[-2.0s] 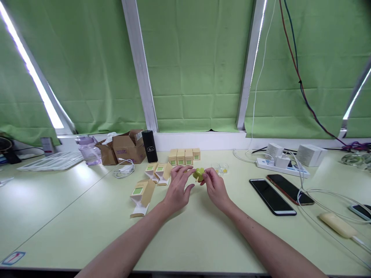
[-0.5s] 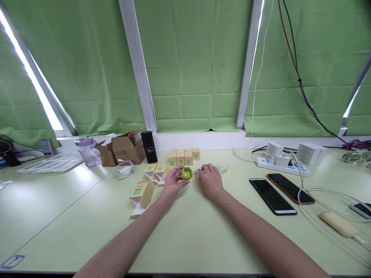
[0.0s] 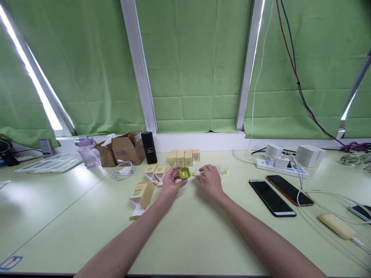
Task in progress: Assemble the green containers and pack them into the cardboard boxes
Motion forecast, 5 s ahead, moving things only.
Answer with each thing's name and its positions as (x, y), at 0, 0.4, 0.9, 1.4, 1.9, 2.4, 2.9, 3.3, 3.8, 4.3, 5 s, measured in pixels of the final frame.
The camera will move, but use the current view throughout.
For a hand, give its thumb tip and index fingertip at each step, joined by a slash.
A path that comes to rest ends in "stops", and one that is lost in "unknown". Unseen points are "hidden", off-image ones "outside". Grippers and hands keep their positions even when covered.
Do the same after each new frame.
green container lid: (184, 173) (184, 173) (186, 174) (187, 175) (190, 178) stops
left hand: (189, 180)/(182, 168) (189, 180)/(182, 168) (190, 181)/(185, 169) (191, 182)/(186, 170) (191, 185)/(190, 173) (192, 186)/(192, 175) (193, 187)/(192, 175) (194, 187)/(192, 174) (194, 183)/(194, 168) (194, 183)/(194, 169) (194, 183)/(196, 171)
right hand: (200, 176)/(198, 173) (202, 173)/(200, 173) (197, 179)/(199, 173) (199, 177)/(199, 173) (195, 178)/(197, 175) (195, 179)/(194, 180) (195, 178)/(194, 179) (196, 176)/(194, 178) (197, 174)/(197, 175) (196, 176)/(199, 179) (196, 184)/(191, 174)

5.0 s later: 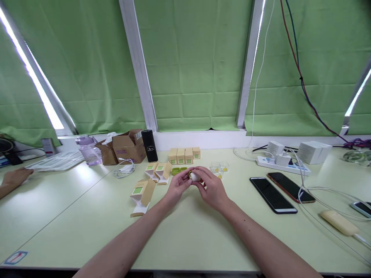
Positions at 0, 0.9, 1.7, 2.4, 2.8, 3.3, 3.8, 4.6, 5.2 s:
green container lid: (191, 175) (190, 176) (190, 176) (193, 176) (193, 175) (194, 175) (193, 179) (187, 171) (185, 170)
small white insert: (195, 177) (194, 176) (193, 176) (195, 174) (196, 170) (196, 170) (194, 170) (190, 169) (188, 167)
left hand: (194, 180)/(196, 169) (192, 176)/(194, 167) (196, 179)/(196, 168) (192, 175)/(192, 166) (188, 173)/(187, 167) (188, 180)/(192, 168) (190, 181)/(195, 173) (189, 175)/(187, 166) (189, 173)/(185, 167)
right hand: (196, 181)/(191, 171) (195, 180)/(191, 173) (197, 181)/(190, 173) (197, 181)/(195, 171) (197, 177)/(198, 169) (198, 173)/(200, 170) (196, 172)/(196, 175) (221, 172)/(218, 168) (217, 182)/(214, 177)

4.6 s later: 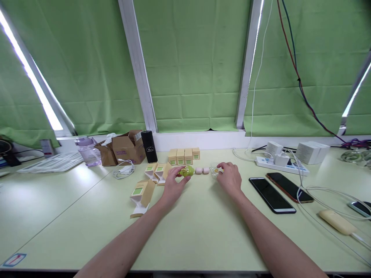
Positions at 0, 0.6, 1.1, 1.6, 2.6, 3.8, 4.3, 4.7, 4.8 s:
green container lid: (187, 171) (185, 171) (182, 169) (183, 169) (191, 173) (194, 176) (196, 174) stops
small white insert: (190, 169) (188, 168) (186, 170) (188, 170) (194, 177) hidden hidden hidden hidden
clear container base: (215, 171) (212, 175) (204, 172) (199, 176) (197, 179) (194, 182) (195, 179) stops
left hand: (189, 176)/(187, 167) (189, 173)/(185, 167) (184, 168)/(185, 169) (184, 169)/(186, 170) (191, 174)/(192, 174) (194, 181)/(192, 172) (196, 185)/(192, 171) stops
right hand: (221, 173)/(217, 168) (216, 183)/(214, 177) (210, 169)/(208, 164) (199, 178)/(203, 165) (195, 182)/(200, 167) (194, 183)/(196, 173) (196, 179)/(199, 172) stops

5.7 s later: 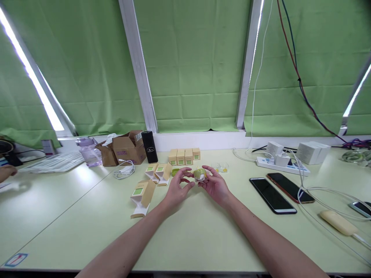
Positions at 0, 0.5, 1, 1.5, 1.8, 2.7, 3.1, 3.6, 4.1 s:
green container lid: (199, 173) (195, 177) (195, 180) (195, 184) stops
clear container base: (201, 177) (198, 178) (196, 187) (196, 191) stops
small cardboard box with green label: (143, 195) (143, 195) (143, 195) (143, 195) (143, 195) (144, 196) (150, 189) (187, 157) (203, 163)
left hand: (194, 181)/(191, 170) (198, 184)/(191, 170) (195, 189)/(194, 175) (195, 192)/(195, 176) (196, 190)/(193, 174) (152, 191)/(148, 179) (149, 194)/(152, 183) (187, 167)/(185, 161) (196, 180)/(198, 168)
right hand: (205, 173)/(204, 167) (198, 183)/(203, 167) (207, 173)/(208, 167) (206, 173)/(208, 168) (206, 173)/(208, 169) (207, 171)/(208, 168) (207, 171)/(208, 167) (197, 174)/(199, 168) (200, 172)/(203, 168)

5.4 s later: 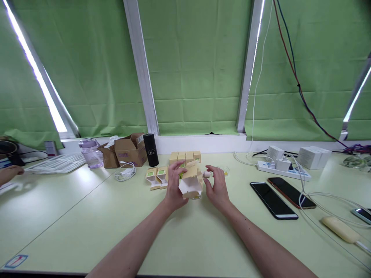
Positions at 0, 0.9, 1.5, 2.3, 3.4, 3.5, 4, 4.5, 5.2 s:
small cardboard box with green label: (191, 181) (188, 168) (194, 173) (197, 173) stops
left hand: (195, 185)/(188, 173) (184, 170)/(179, 162) (192, 172)/(185, 165) (194, 182)/(193, 168) (195, 179)/(191, 168) stops
right hand: (207, 179)/(206, 168) (205, 181)/(202, 168) (204, 184)/(197, 172) (205, 180)/(200, 169) stops

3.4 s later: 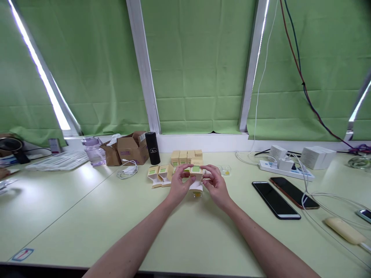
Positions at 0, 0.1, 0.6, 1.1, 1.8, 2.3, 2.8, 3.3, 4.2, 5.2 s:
left hand: (196, 177)/(193, 167) (196, 177)/(193, 167) (196, 177)/(193, 167) (197, 177)/(194, 168) (198, 178)/(195, 168) (195, 178)/(196, 165) (203, 188)/(196, 164) (198, 181)/(194, 164) stops

